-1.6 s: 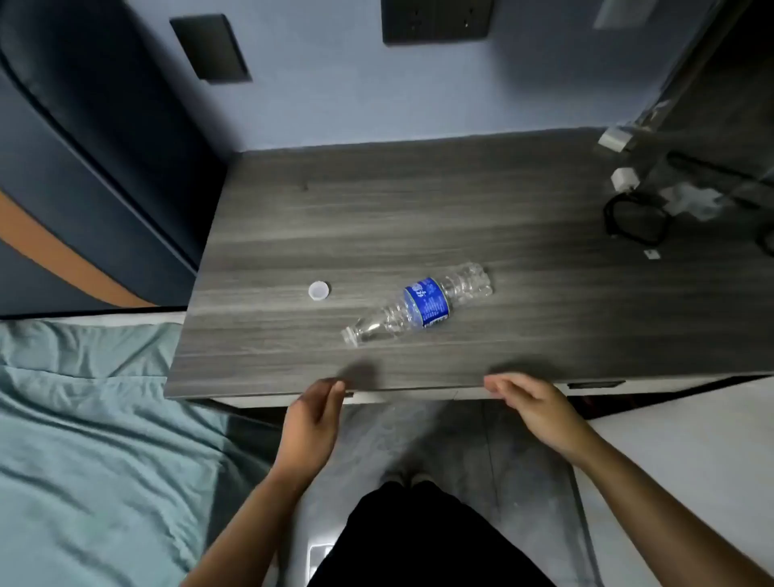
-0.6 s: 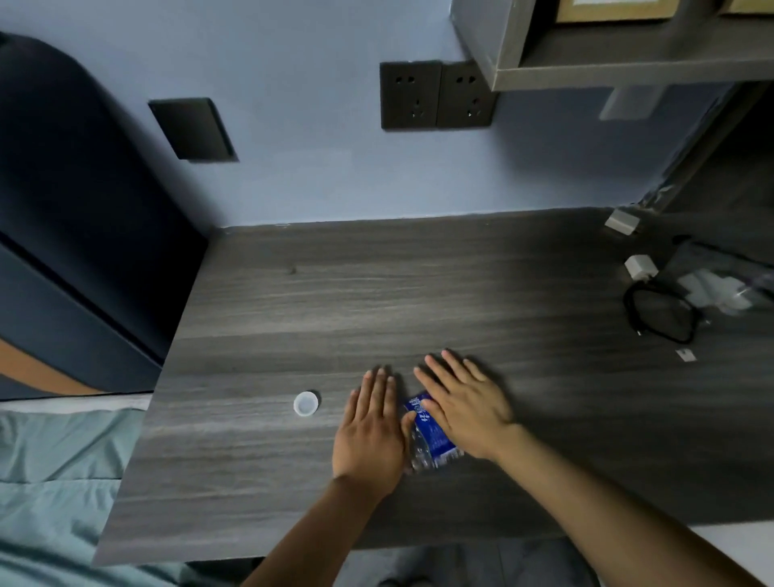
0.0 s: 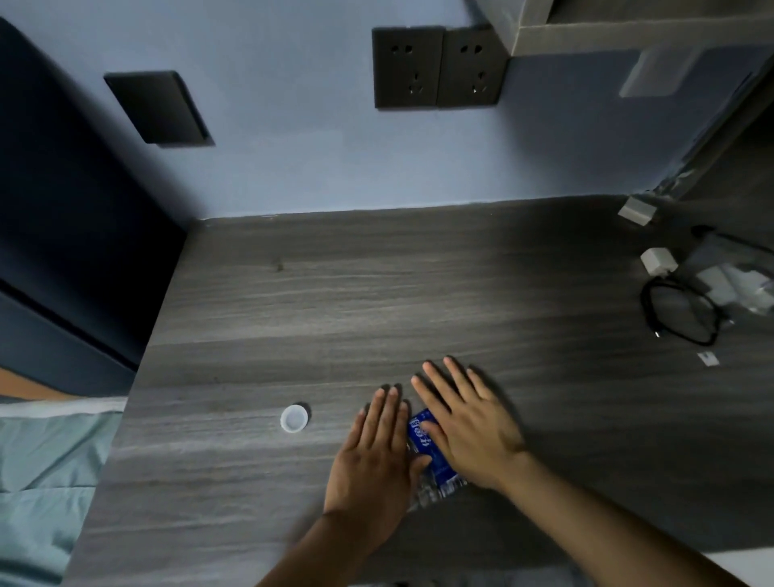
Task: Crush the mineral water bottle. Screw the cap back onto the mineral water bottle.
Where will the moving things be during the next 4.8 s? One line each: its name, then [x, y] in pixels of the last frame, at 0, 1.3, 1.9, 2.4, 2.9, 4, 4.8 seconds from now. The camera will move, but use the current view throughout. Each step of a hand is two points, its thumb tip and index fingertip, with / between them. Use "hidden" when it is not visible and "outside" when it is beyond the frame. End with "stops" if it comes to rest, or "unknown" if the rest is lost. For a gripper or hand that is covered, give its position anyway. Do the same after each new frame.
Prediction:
clear plastic water bottle with blue label: [433, 455] [429, 451] [431, 455] [435, 470] [431, 479] [455, 487] [466, 510]
white bottle cap: [294, 419] [294, 419] [294, 419] [294, 419] [295, 418] [327, 470] [337, 471]
left hand: [430, 452]/[407, 392] [410, 457]/[401, 410] [376, 473]/[362, 468] [373, 467]/[372, 459] [299, 433]/[286, 395] [329, 461]/[342, 466] [335, 466]/[345, 446]
right hand: [420, 417]/[416, 371] [431, 406]/[437, 378] [417, 434]/[442, 411] [373, 486]/[384, 459] [368, 463]/[376, 457] [378, 475]/[389, 452] [385, 494]/[394, 476]

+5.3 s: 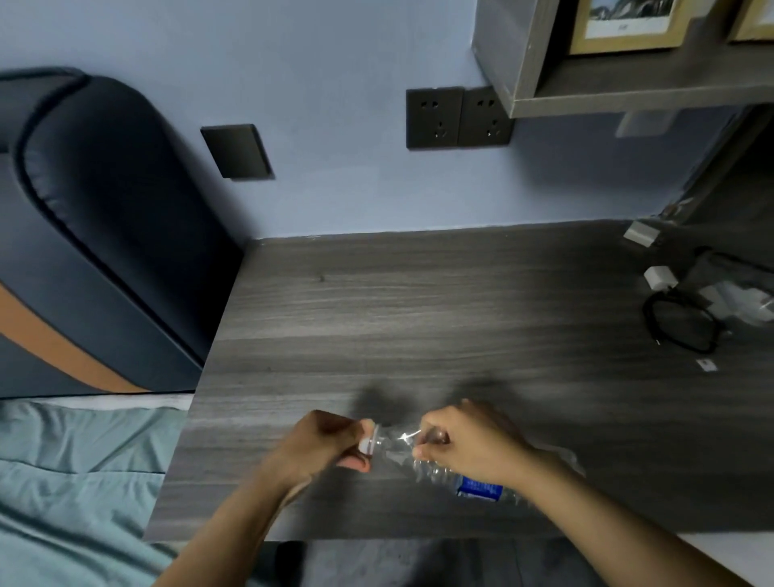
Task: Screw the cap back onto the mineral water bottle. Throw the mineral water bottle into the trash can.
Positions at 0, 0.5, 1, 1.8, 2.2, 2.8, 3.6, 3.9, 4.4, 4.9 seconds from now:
clear plastic water bottle with blue label: [476, 474] [472, 462] [477, 502] [486, 522] [535, 570] outside hidden hidden hidden hidden
white bottle cap: [368, 441] [364, 442] [375, 441] [377, 459] [421, 489] outside hidden hidden hidden hidden
left hand: [372, 421]/[376, 442] [371, 419]/[375, 447] [369, 456]/[380, 417] [372, 458]/[383, 450] [410, 488]/[423, 480] outside outside outside unknown
right hand: [410, 450]/[416, 438] [406, 444]/[416, 435] [417, 468]/[420, 466] [434, 512]/[422, 455] outside/[533, 576] outside unknown

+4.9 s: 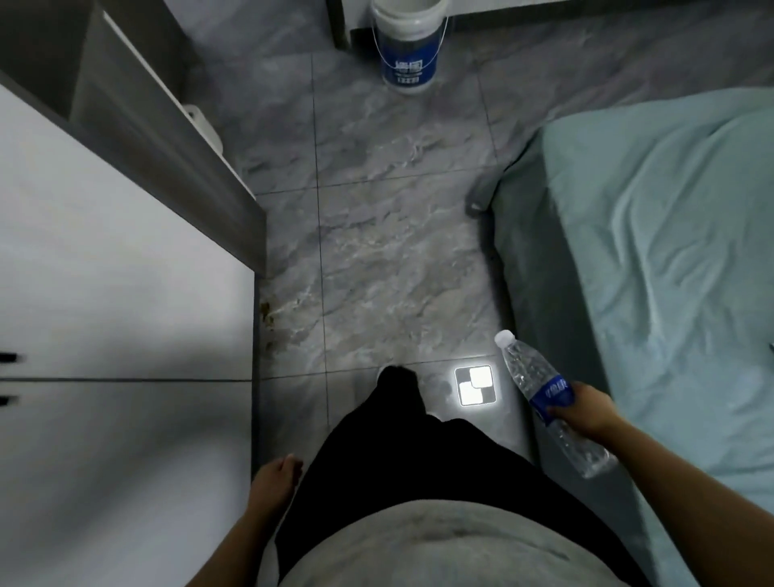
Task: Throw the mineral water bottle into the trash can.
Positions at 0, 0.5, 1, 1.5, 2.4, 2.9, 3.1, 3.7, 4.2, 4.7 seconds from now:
clear plastic water bottle with blue label: [551, 399] [547, 303] [545, 150] [524, 60] outside outside outside outside [410, 52] [406, 74]
white bottle cap: [504, 339] [508, 260] [511, 118] [492, 41] outside outside outside outside [398, 36] hidden
left hand: [292, 455]/[304, 481] [299, 258]/[305, 273] [337, 152]/[345, 160] [338, 58]/[344, 60] outside outside outside outside stops
right hand: [542, 415]/[558, 408] [541, 318]/[550, 320] [539, 156]/[548, 161] [523, 60]/[528, 69] outside outside outside outside [411, 47]/[414, 50] [408, 69]/[412, 74]

